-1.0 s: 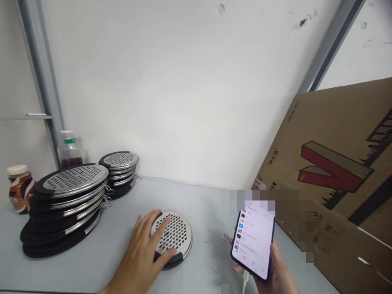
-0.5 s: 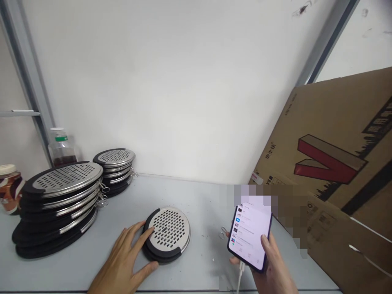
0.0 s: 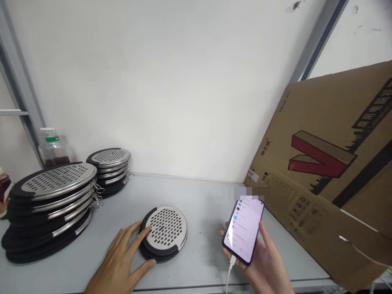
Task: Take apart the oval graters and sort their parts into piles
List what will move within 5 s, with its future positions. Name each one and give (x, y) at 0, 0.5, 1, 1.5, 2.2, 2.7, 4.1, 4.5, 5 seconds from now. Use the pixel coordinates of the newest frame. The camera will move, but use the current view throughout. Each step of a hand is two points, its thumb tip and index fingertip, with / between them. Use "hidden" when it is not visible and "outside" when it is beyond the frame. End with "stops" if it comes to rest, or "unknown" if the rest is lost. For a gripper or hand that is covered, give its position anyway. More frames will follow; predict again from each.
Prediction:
smartphone with white charging cable: (244, 229) (248, 234) (249, 237) (247, 236) (246, 237) (246, 236) (246, 237) (247, 238) (250, 239)
right hand: (255, 220)/(236, 216) (256, 219)/(243, 215) (256, 220)/(243, 217) (255, 220)/(242, 217) (255, 221)/(241, 219) (254, 220)/(240, 218) (253, 220)/(240, 219) (253, 222)/(243, 220) (254, 223)/(245, 220)

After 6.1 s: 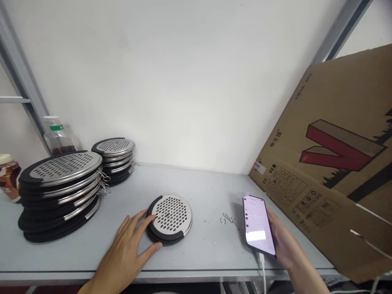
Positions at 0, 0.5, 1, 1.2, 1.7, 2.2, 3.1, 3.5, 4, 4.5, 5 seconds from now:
smartphone with white charging cable: (258, 225) (253, 220) (252, 220) stops
right hand: (259, 209)/(251, 210) (261, 210)/(261, 208) (270, 224)/(262, 219) (270, 224)/(263, 219) (268, 225)/(259, 220) (268, 225)/(260, 221) (269, 226)/(259, 221) (269, 226)/(260, 221) (268, 226)/(259, 221) (265, 223)/(257, 218) (264, 223)/(257, 218)

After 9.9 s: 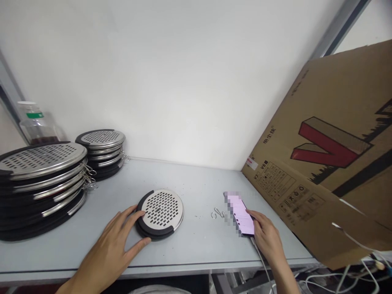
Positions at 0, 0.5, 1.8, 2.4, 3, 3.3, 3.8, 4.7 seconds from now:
right hand: (255, 221)/(246, 212) (254, 220)/(245, 211) (253, 213)/(245, 210) (252, 213)/(244, 211) (254, 213)/(245, 213) stops

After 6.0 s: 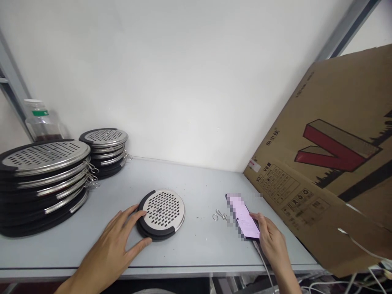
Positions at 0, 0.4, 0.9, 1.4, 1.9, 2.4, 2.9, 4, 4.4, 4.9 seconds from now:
right hand: (259, 216)/(249, 217) (259, 216)/(249, 217) (260, 216)/(250, 217) (260, 216)/(250, 217) (243, 225)/(238, 221) stops

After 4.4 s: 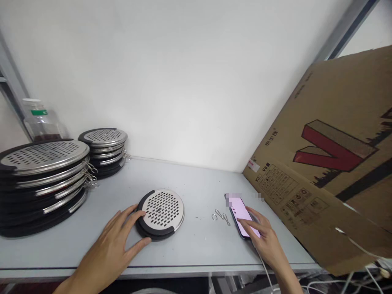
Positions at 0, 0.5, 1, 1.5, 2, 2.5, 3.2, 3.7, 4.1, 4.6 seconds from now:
smartphone with white charging cable: (243, 217) (243, 217) (243, 217) (243, 217) (243, 217) (243, 217) (243, 217) (243, 217) (246, 214) (255, 215)
right hand: (243, 223)/(238, 220) (243, 223)/(238, 220) (242, 222)/(238, 220) (243, 223)/(239, 220) (264, 218)/(258, 224) (255, 241)/(248, 234) (237, 229)/(244, 216) (235, 224)/(243, 211) (245, 219)/(258, 208) (181, 228)/(191, 192)

